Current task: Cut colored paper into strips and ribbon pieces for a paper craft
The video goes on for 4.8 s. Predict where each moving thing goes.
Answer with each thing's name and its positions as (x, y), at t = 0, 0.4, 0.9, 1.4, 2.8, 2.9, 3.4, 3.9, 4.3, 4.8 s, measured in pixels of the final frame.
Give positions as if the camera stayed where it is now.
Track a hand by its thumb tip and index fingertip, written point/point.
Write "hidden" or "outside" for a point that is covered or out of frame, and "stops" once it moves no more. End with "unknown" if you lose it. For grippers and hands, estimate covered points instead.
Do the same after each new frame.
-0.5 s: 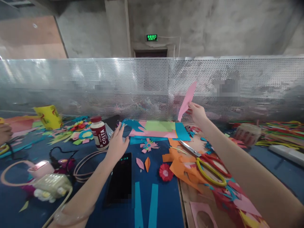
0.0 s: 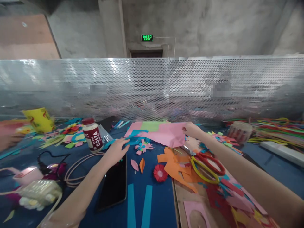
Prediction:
narrow pink notched strip: hidden hidden (187, 135) (157, 167) (147, 211) (147, 211) (147, 211) (148, 211) (148, 210) (147, 213)
left hand: (130, 145)/(131, 140) (129, 145)/(130, 141) (131, 146)/(133, 144) (159, 162)/(160, 164) outside outside outside outside outside outside
right hand: (180, 132)/(181, 131) (187, 140)/(186, 139) (194, 131)/(189, 128) (162, 155)/(152, 149) (148, 190)/(151, 193) (148, 189)/(151, 193) (146, 187)/(151, 188) (155, 192)/(150, 191) (161, 200)/(151, 189) (145, 194)/(148, 190)

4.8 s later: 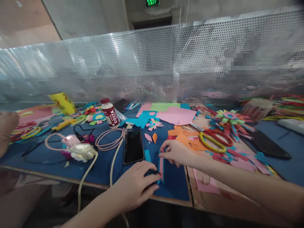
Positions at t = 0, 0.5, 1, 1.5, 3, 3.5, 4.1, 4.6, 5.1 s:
narrow pink notched strip: (161, 166) (178, 149) (185, 130) (179, 121) (173, 109) (170, 107) (173, 111) (174, 113) (167, 114)
scissors with yellow and red handles: (210, 138) (210, 138) (210, 138) (216, 134) (205, 140) (204, 141) (203, 142) (201, 142) (212, 131)
left hand: (156, 187)/(162, 180) (178, 145)/(176, 146) (188, 133)/(186, 136) (180, 124)/(181, 127) (169, 113)/(172, 113) (166, 111)/(168, 115) (171, 114)/(172, 119) (172, 115)/(172, 121) (168, 113)/(169, 115)
right hand: (159, 155)/(161, 153) (179, 139)/(185, 140) (206, 137)/(213, 137) (212, 130)/(219, 136) (202, 150)/(200, 150) unknown

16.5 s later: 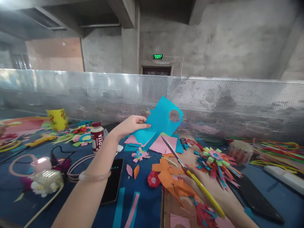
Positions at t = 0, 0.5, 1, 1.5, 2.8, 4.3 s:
blue paper sheet with oval hole: (159, 122) (163, 129) (168, 132) (169, 134) (169, 134) (124, 149)
scissors with yellow and red handles: (189, 174) (193, 173) (193, 173) (193, 174) (192, 174) (200, 165)
left hand: (151, 127)/(152, 126) (156, 132)/(154, 133) (159, 136)/(152, 136) (160, 137)/(155, 138) (159, 137)/(155, 138) (164, 186)/(157, 177)
right hand: (184, 177)/(184, 179) (185, 175)/(186, 179) (185, 174)/(187, 178) (184, 176)/(187, 182) (184, 175)/(184, 181) (192, 160)/(195, 170)

